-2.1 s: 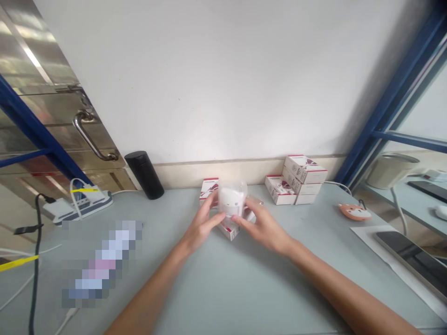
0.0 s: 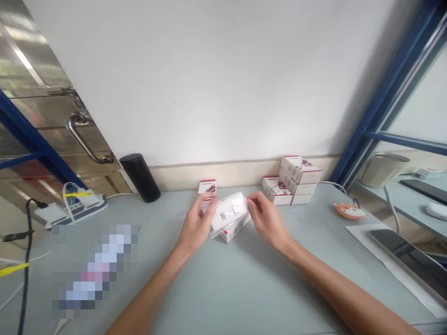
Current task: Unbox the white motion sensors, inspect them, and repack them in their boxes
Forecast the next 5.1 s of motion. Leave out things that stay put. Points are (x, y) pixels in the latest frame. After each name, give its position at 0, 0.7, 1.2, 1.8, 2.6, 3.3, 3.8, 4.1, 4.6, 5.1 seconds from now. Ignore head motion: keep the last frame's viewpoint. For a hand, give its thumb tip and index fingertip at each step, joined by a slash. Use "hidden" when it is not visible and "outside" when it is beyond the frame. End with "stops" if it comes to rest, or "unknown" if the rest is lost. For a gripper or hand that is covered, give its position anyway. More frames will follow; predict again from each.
white motion sensor in clear bag: (229, 210) (225, 202) (245, 180) (255, 190) (242, 185) (228, 191) (227, 208) (228, 210) (237, 210) (241, 208)
red and white sensor box: (233, 229) (233, 229) (233, 229) (244, 223) (238, 222) (231, 225) (228, 226) (227, 227) (233, 229) (241, 228)
left hand: (216, 201)/(217, 201) (212, 195)/(218, 216) unknown
right hand: (247, 199)/(248, 207) (245, 203)/(251, 209) (248, 202)/(251, 177) (255, 200)/(257, 195) (249, 207)/(252, 211) (245, 216)/(238, 210) (245, 216)/(238, 207) (270, 190)/(268, 184) (275, 193)/(273, 193) (273, 189)/(272, 187)

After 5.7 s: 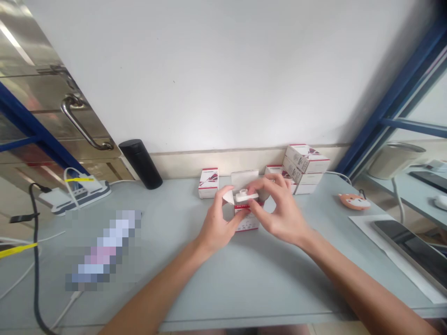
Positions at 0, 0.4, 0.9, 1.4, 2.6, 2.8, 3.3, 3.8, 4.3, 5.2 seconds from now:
red and white sensor box: (246, 214) (246, 214) (248, 213) (248, 213) (245, 213) (246, 213) (244, 211) (237, 200) (234, 189) (218, 181)
red and white sensor box: (209, 182) (209, 182) (209, 182) (209, 182) (209, 182) (209, 182) (209, 182) (209, 182) (208, 182) (199, 182)
left hand: (245, 210)/(234, 189) (244, 209)/(233, 189) (241, 208)/(247, 197) (240, 208)/(247, 195) (242, 206)/(242, 189) (242, 206)/(245, 192) (242, 206)/(232, 186) (223, 192)/(221, 187) (208, 196)/(213, 184) (202, 195)/(206, 184)
right hand: (253, 201)/(251, 198) (249, 200)/(248, 204) (290, 175)/(284, 173) (279, 174)/(274, 174) (257, 188)/(250, 193) (255, 188)/(257, 168) (254, 190)/(250, 193) (241, 214)/(241, 180) (241, 207)/(230, 194) (271, 175)/(264, 170)

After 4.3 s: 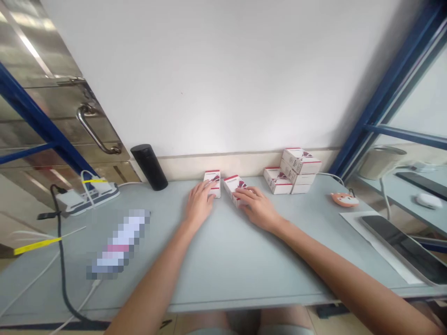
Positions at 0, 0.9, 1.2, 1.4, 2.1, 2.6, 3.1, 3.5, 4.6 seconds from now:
red and white sensor box: (235, 189) (222, 180) stops
red and white sensor box: (212, 182) (203, 182) stops
red and white sensor box: (277, 181) (269, 178) (266, 179) (261, 185) (271, 183) (278, 191) (259, 198) (265, 199) (261, 196)
left hand: (211, 195)/(217, 185) (206, 195)/(209, 185) (228, 200)/(235, 194) (234, 206)/(243, 204) (241, 205)/(246, 191) (252, 205)/(239, 180) (248, 207)/(240, 189) (249, 210)/(244, 188) (247, 205)/(240, 192)
right hand: (242, 205)/(232, 194) (269, 176)/(263, 171) (274, 191)/(264, 180) (264, 191)/(259, 180) (260, 192)/(260, 177) (268, 181)/(257, 177) (259, 188)/(257, 184) (265, 181)/(268, 190) (259, 192)/(251, 186)

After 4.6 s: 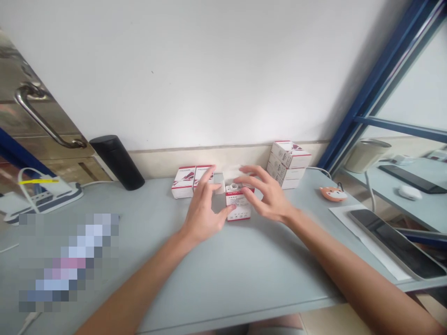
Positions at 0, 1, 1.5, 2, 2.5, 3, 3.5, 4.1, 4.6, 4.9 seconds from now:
red and white sensor box: (237, 201) (228, 198) (227, 200) (224, 196) (226, 195) (215, 199) (216, 199) (221, 194) (223, 197) (223, 198)
small white mounting bracket: (233, 187) (231, 191) (239, 188) (245, 195) (246, 199) stops
black cylindrical speaker: (117, 163) (117, 163) (117, 163) (117, 163) (117, 163) (117, 163) (113, 163) (108, 163) stops
left hand: (232, 206)/(223, 192) (223, 205)/(230, 189) (224, 205)/(230, 189) (218, 196)/(214, 179) (221, 199)/(219, 181) unknown
right hand: (244, 190)/(236, 184) (242, 190)/(238, 191) (247, 181)/(248, 184) (248, 190)/(250, 194) (249, 180)/(246, 172) (227, 206)/(223, 197) (229, 204)/(225, 195) (231, 202)/(229, 183) (246, 202)/(233, 201) (245, 197)/(241, 199)

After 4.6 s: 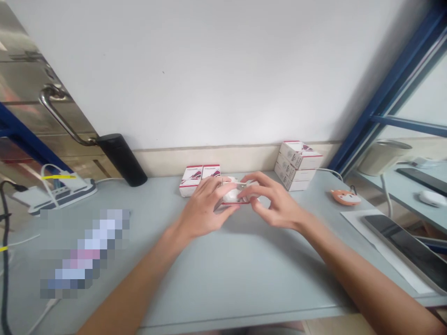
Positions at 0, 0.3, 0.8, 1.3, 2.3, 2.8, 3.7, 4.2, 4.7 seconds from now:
red and white sensor box: (231, 196) (232, 197) (234, 198) (233, 199) (232, 196) (235, 195) (252, 193) (235, 167) (247, 179)
white motion sensor with antenna: (231, 195) (233, 195) (235, 196) (237, 197) (235, 187) (247, 185) (267, 180) (287, 164) (285, 169)
clear plastic bag: hidden hidden hidden hidden hidden hidden (268, 177) (296, 162) (289, 166)
left hand: (236, 204)/(239, 187) (237, 205)/(235, 188) (239, 205)/(238, 191) (239, 205)/(240, 193) (229, 204)/(229, 178) (236, 205)/(244, 190) (248, 208)/(250, 183) (232, 176)/(233, 156) (246, 173)/(251, 168)
right hand: (254, 202)/(241, 200) (253, 197)/(249, 199) (255, 197)/(247, 199) (250, 197)/(254, 199) (260, 184)/(256, 178) (254, 183)/(248, 182) (269, 171)/(268, 176) (322, 147)/(314, 152) (304, 151)/(303, 157)

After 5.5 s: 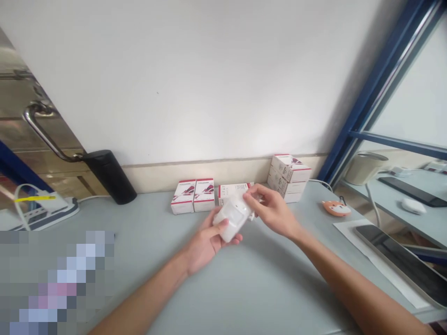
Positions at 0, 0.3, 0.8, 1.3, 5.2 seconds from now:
white motion sensor with antenna: (232, 218) (237, 226) (228, 227) (227, 227) (235, 239)
clear plastic bag: (236, 210) (264, 187) (255, 182) hidden hidden
left hand: (229, 216)/(233, 208) (228, 218)/(240, 217) (222, 216)/(232, 214) (221, 218)/(232, 209) (226, 228)/(244, 227)
right hand: (245, 194)/(246, 202) (286, 166)/(285, 174) (260, 188)/(261, 180) (241, 194)/(239, 209) unknown

